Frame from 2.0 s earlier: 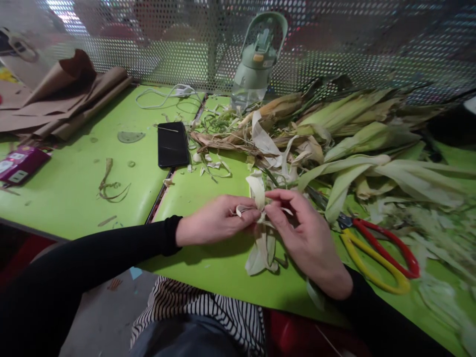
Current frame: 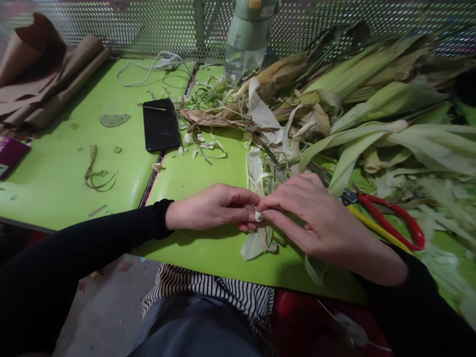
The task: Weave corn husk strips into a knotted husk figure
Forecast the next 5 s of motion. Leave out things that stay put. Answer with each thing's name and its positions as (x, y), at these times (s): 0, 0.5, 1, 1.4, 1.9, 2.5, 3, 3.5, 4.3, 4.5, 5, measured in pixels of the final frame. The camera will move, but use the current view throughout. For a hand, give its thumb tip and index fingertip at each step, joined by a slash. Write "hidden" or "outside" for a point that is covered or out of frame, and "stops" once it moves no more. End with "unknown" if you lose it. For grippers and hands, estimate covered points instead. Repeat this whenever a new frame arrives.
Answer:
knotted pale corn husk figure: (258, 214) (259, 211) (259, 216) (261, 209) (261, 203) (262, 204) (269, 217) (267, 173) (267, 178) (265, 178) (256, 185)
left hand: (263, 215)/(264, 220) (262, 216)/(264, 220) (264, 218)/(265, 221) (266, 216)/(267, 214) (267, 210)/(268, 206) (265, 204)/(270, 203) (266, 211)/(273, 215) (264, 182)/(259, 172) (266, 187)/(262, 172) (264, 187)/(265, 173) (275, 190)/(257, 184)
right hand: (265, 208)/(262, 213) (271, 209)/(265, 211) (269, 213)/(265, 214) (268, 206)/(264, 209) (272, 201)/(268, 197) (272, 199)/(267, 196) (277, 208)/(283, 204) (278, 198)/(276, 204) (238, 220)/(244, 232) (260, 194)/(266, 197) (270, 190)/(274, 177)

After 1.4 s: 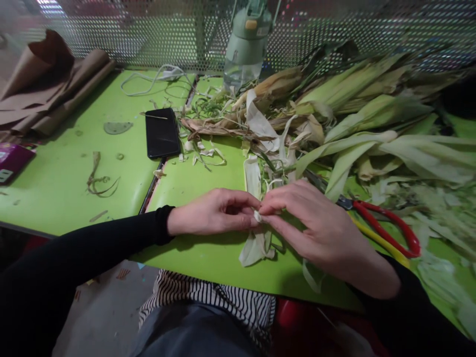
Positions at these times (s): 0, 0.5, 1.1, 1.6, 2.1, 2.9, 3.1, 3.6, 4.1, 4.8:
knotted pale corn husk figure: (258, 215) (258, 209) (259, 210) (266, 223) (263, 181) (263, 185) (261, 186) (253, 192) (259, 206) (270, 231)
left hand: (263, 223)/(264, 220) (264, 216)/(265, 213) (261, 210)/(267, 209) (262, 217)/(270, 221) (260, 190)/(255, 179) (262, 194)/(258, 179) (260, 194)/(261, 180) (271, 197)/(254, 191) (269, 213)/(261, 214) (297, 248)/(267, 248)
right hand: (265, 213)/(261, 215) (268, 207)/(264, 204) (268, 205)/(264, 202) (273, 214)/(279, 211) (274, 205)/(272, 210) (236, 226)/(242, 238) (257, 201)/(263, 204) (267, 197)/(270, 185) (269, 194)/(273, 194) (260, 196)/(259, 200)

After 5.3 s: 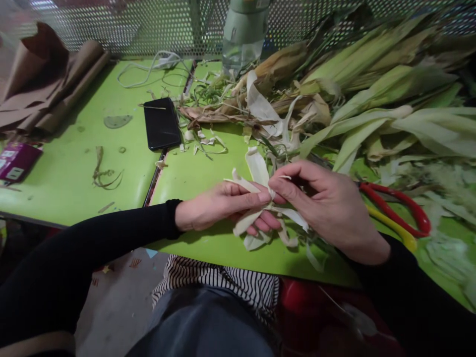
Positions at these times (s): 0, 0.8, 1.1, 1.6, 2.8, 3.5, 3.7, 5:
knotted pale corn husk figure: (269, 198) (259, 178) (254, 181) (253, 187) (265, 200) (270, 212) (270, 212) (263, 177)
left hand: (278, 193)/(283, 208) (268, 176)/(271, 168) (270, 188)/(264, 178) (274, 198)/(259, 195) (290, 214)/(277, 214) (282, 227)/(282, 226) (281, 225)/(278, 224) (251, 178)/(262, 172)
right hand: (270, 179)/(274, 183) (252, 210)/(264, 226) (271, 181)/(277, 169) (273, 183)/(272, 189) (274, 181)/(265, 186) (275, 180)/(280, 205) (273, 178)/(276, 200) (278, 170)/(271, 170)

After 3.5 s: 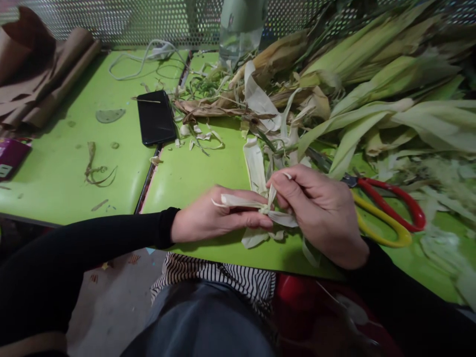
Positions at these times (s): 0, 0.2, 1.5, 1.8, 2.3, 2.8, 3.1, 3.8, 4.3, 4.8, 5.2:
knotted pale corn husk figure: (266, 208) (266, 208) (260, 173) (258, 173) (258, 181) (256, 182) (260, 188) (259, 184) (255, 179) (258, 183) (260, 191)
left hand: (279, 223)/(279, 222) (278, 221)/(275, 220) (247, 173)/(259, 167) (255, 173)/(262, 175) (271, 186)/(256, 185) (260, 191)/(264, 180) (264, 193)/(265, 183) (261, 186)/(252, 171) (266, 185)/(254, 170) (267, 189)/(264, 183) (271, 195)/(266, 202)
right hand: (272, 175)/(277, 200) (270, 173)/(273, 196) (275, 165)/(268, 165) (263, 183)/(275, 155) (262, 184)/(263, 172) (263, 187)/(266, 196) (265, 188)/(269, 197) (267, 192)/(270, 207) (262, 191)/(255, 192) (261, 179)/(261, 178) (264, 188)/(259, 187)

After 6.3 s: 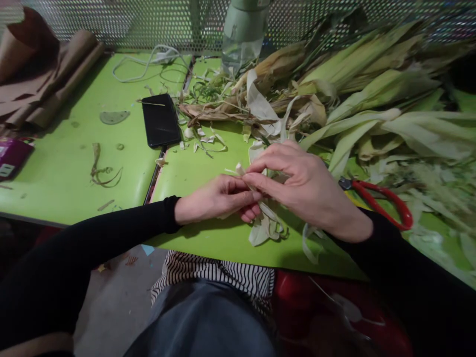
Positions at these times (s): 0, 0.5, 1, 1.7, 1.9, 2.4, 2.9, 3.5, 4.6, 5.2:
knotted pale corn husk figure: (254, 190) (257, 177) (255, 176) (254, 173) (249, 168) (262, 189) (259, 179) (255, 185) (266, 192) (265, 189)
left hand: (270, 197)/(263, 210) (252, 174)/(266, 184) (266, 180)/(272, 179) (266, 178)/(261, 177) (255, 170)/(254, 171) (269, 199)/(266, 205) (266, 177)/(261, 187) (272, 200)/(261, 202) (271, 192)/(265, 209) (271, 191)/(263, 208)
right hand: (246, 173)/(248, 180) (290, 146)/(283, 139) (259, 203)/(242, 204) (259, 180)/(266, 166) (259, 190)/(254, 185) (271, 184)/(263, 183) (261, 193)/(256, 196) (261, 191)/(253, 188) (274, 178)/(262, 170) (268, 180)/(273, 155)

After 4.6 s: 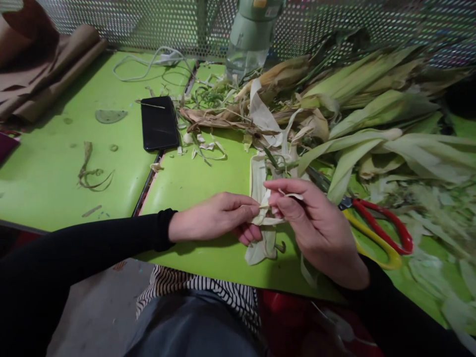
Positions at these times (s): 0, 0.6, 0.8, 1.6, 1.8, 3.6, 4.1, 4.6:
knotted pale corn husk figure: (265, 207) (264, 204) (266, 204) (261, 202) (261, 206) (256, 194) (253, 194) (260, 196)
scissors with red and yellow handles: (350, 205) (350, 205) (350, 205) (362, 237) (345, 231) hidden (334, 232) (336, 220)
left hand: (269, 208)/(262, 225) (269, 206)/(260, 223) (264, 208)/(256, 227) (259, 199)/(252, 217) (259, 201)/(250, 221) (244, 198)/(230, 206) (247, 204)/(232, 213) (248, 201)/(236, 218)
right hand: (274, 194)/(262, 184) (267, 195)/(274, 169) (297, 187)/(297, 165) (358, 262)/(367, 243) (338, 252)/(350, 225) unknown

